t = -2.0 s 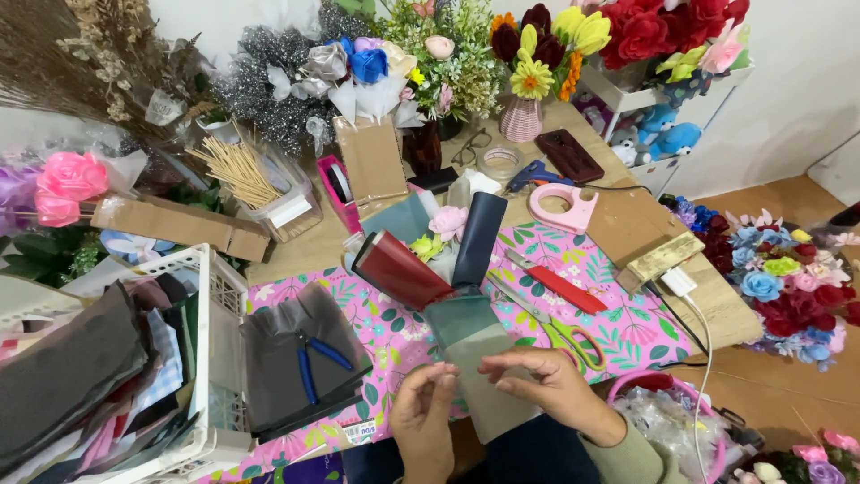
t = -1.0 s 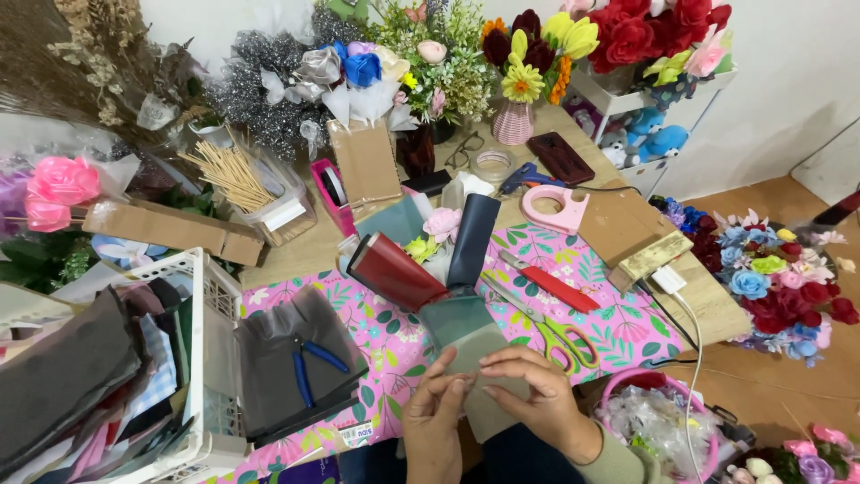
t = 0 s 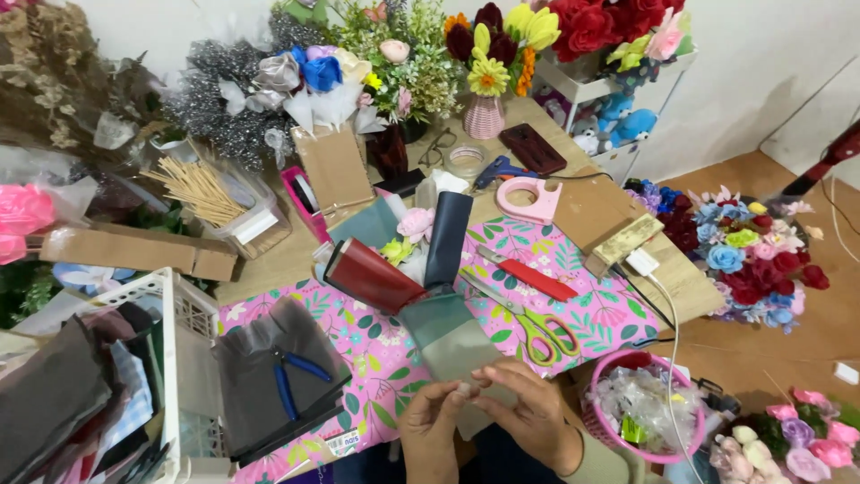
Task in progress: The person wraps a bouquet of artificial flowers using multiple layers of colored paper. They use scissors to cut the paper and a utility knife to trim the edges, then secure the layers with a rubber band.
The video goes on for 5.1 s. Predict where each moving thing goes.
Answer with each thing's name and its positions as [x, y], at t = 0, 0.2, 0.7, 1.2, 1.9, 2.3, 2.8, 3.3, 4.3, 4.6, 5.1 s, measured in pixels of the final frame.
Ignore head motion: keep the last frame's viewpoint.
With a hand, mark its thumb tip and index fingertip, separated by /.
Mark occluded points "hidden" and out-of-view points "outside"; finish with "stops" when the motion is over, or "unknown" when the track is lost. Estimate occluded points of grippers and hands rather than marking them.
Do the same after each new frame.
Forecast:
paper-wrapped artificial flower bouquet: [426, 298] [426, 298] [426, 298] [426, 298] [426, 298] [426, 298] [421, 314] [424, 299] [383, 312] [383, 307] [386, 299]
small piece of clear tape: [469, 390] [485, 393] [536, 402] hidden hidden hidden hidden hidden hidden hidden hidden
left hand: [465, 390]/[465, 386] [479, 399]/[477, 393] [496, 401]/[480, 368] [428, 438]/[436, 417] [407, 428]/[418, 421] [438, 371]/[418, 350] [452, 395]/[408, 360] [450, 420]/[401, 380] [408, 378]/[366, 350] [407, 373]/[367, 349] [400, 363]/[365, 339]
right hand: [480, 398]/[478, 376] [492, 398]/[489, 393] [550, 399]/[546, 387] [681, 414]/[678, 406] [669, 415]/[687, 394] [583, 425]/[578, 419] [481, 378]/[470, 344] [503, 377]/[493, 344] [479, 411]/[457, 373] [472, 409]/[455, 372] [474, 401]/[458, 358]

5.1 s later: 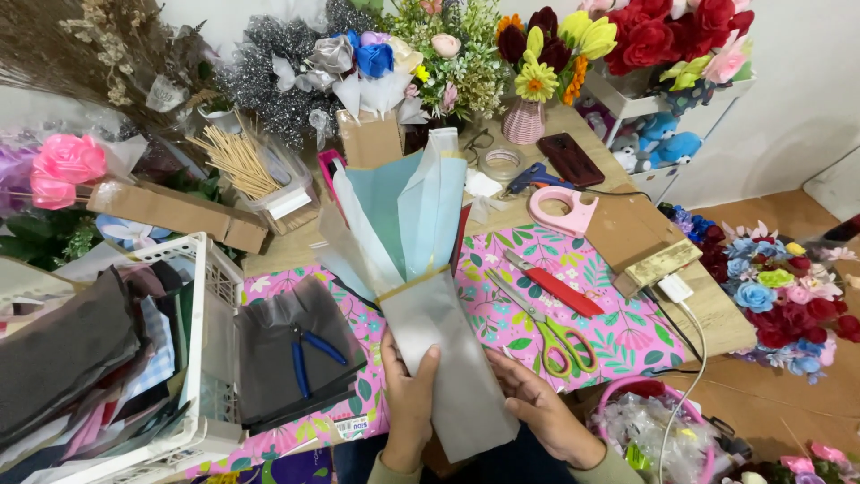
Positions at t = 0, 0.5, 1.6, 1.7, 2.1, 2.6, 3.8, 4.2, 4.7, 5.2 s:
paper-wrapped artificial flower bouquet: [421, 285] [421, 279] [435, 252] [440, 255] [442, 256] stops
red utility knife: [558, 286] [558, 286] [546, 281] [545, 282] [557, 283] [523, 342] [516, 343] [511, 332] [507, 325] [512, 323]
left hand: [432, 348]/[397, 322] [466, 366]/[401, 321] [444, 316]/[416, 277] [435, 314]/[417, 281] [459, 371]/[436, 331] [452, 371]/[451, 362] [464, 374]/[462, 364] [473, 375]/[473, 369] stops
right hand: [503, 395]/[487, 352] [492, 405]/[507, 344] [552, 306]/[545, 285] [548, 303]/[545, 279] [558, 300]/[560, 270] [546, 366]/[524, 339] [525, 369]/[504, 344] [524, 356]/[503, 334] [520, 347]/[497, 325] [529, 341]/[502, 323]

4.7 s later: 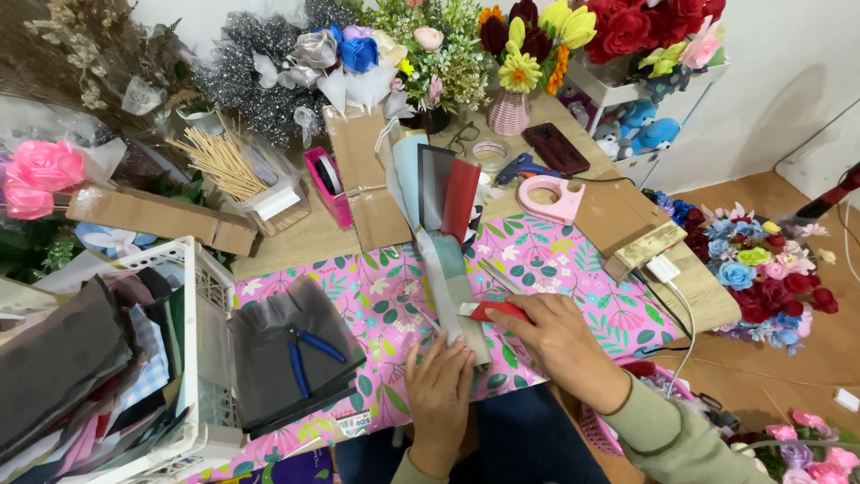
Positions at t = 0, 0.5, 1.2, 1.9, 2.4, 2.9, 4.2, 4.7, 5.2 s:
red utility knife: [501, 311] [505, 309] [503, 295] [507, 290] [498, 284] [491, 276] [485, 271] [490, 268] [486, 258]
right hand: [515, 330]/[492, 310] [523, 324]/[496, 308] [518, 314]/[493, 290] [522, 304]/[498, 289] [517, 298]/[488, 283] [507, 288]/[481, 275] [503, 282]/[475, 270] [504, 277]/[480, 267] [494, 269]/[474, 258]

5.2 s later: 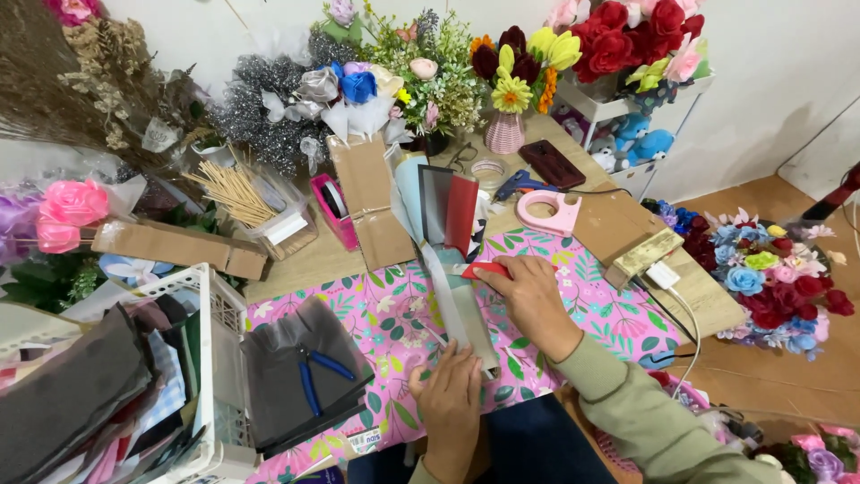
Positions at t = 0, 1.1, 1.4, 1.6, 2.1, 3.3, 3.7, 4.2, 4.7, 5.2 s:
paper-wrapped artificial flower bouquet: [445, 257] [444, 256] [442, 255] [440, 255] [450, 254] [454, 254] [456, 254] [461, 254] [472, 254] [475, 250]
red utility knife: [488, 270] [489, 262] [485, 259] [481, 260] [486, 268] [561, 287] stops
strip of clear tape: hidden hidden hidden hidden hidden hidden hidden [467, 269] [485, 304] [499, 336]
left hand: [476, 364]/[479, 364] [473, 362]/[476, 360] [474, 360]/[476, 357] [474, 358]/[476, 355] [475, 358]/[477, 355] [497, 357]/[499, 349] [448, 278]/[438, 245] [453, 275]/[455, 247] [457, 274]/[460, 246] [467, 266]/[458, 244]
right hand: [497, 281]/[477, 272] [495, 271]/[478, 262] [492, 271]/[473, 259] [494, 272]/[471, 259] [497, 277]/[483, 263] [448, 257]/[454, 256] [452, 260]/[452, 254] [469, 273]/[469, 269] [489, 305]/[487, 303] [502, 341]/[499, 340]

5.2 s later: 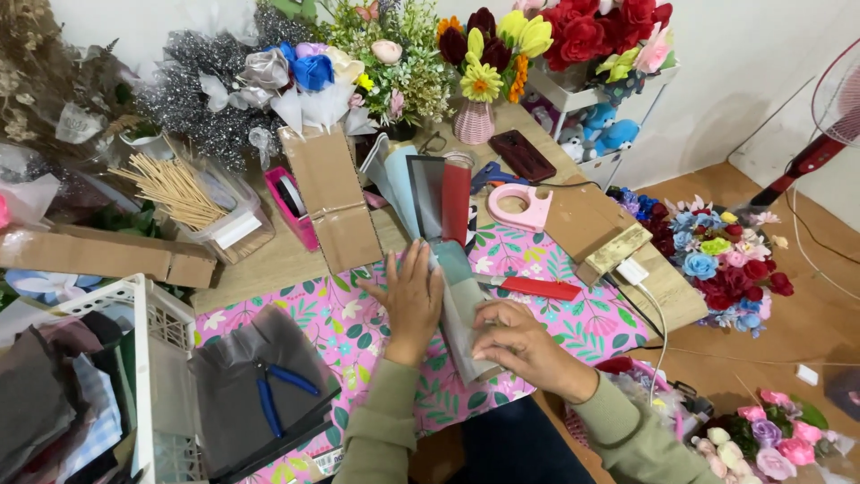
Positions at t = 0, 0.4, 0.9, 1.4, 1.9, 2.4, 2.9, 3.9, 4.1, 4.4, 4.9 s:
strip of clear tape: [473, 350] [502, 344] [496, 317] [499, 318] [495, 403] [458, 426] [453, 429] [493, 420] [515, 437] hidden hidden
left hand: [437, 270]/[426, 246] [432, 269]/[424, 247] [413, 273]/[394, 250] [378, 290]/[364, 273] [496, 422]/[498, 401] [447, 430]/[457, 428] [451, 427]/[456, 430] [482, 435]/[491, 422] [457, 429]/[466, 412] [455, 436]/[467, 433] [442, 473]/outside
right hand: [476, 354]/[473, 353] [513, 341]/[509, 344] [502, 324]/[506, 288] [506, 312]/[501, 305] [494, 402]/[497, 397] [480, 455]/[461, 430] [462, 446]/[453, 427] [502, 424]/[499, 416] [521, 435]/[516, 430] [572, 448]/[568, 448] [651, 438]/[664, 424]

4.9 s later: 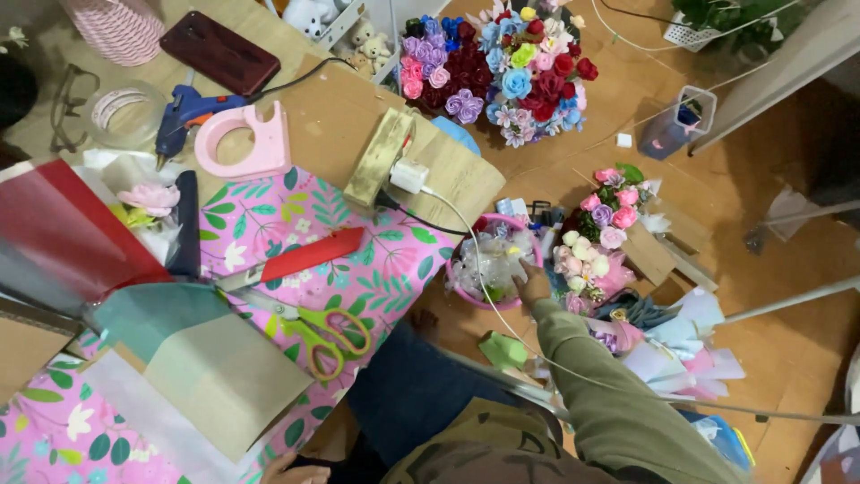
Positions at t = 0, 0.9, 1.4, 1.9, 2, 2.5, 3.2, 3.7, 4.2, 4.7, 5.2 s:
paper-wrapped artificial flower bouquet: [141, 309] [141, 309] [116, 295] [161, 232] [155, 248] [160, 308] [170, 316] [164, 322] [146, 351] [158, 343] [158, 340]
left hand: [300, 483]/[326, 473] outside/[190, 473] [213, 477]/[195, 439] outside/[132, 445] outside/[109, 448] outside outside outside outside outside outside
right hand: [512, 274]/[519, 255] [419, 363]/[411, 353] [227, 424]/[204, 349] [298, 340]/[312, 259] [304, 343]/[297, 294] [301, 374]/[283, 325] [312, 381]/[317, 340] [305, 395]/[304, 346] [223, 477]/[185, 451] [232, 466]/[219, 460] [231, 465]/[223, 462]

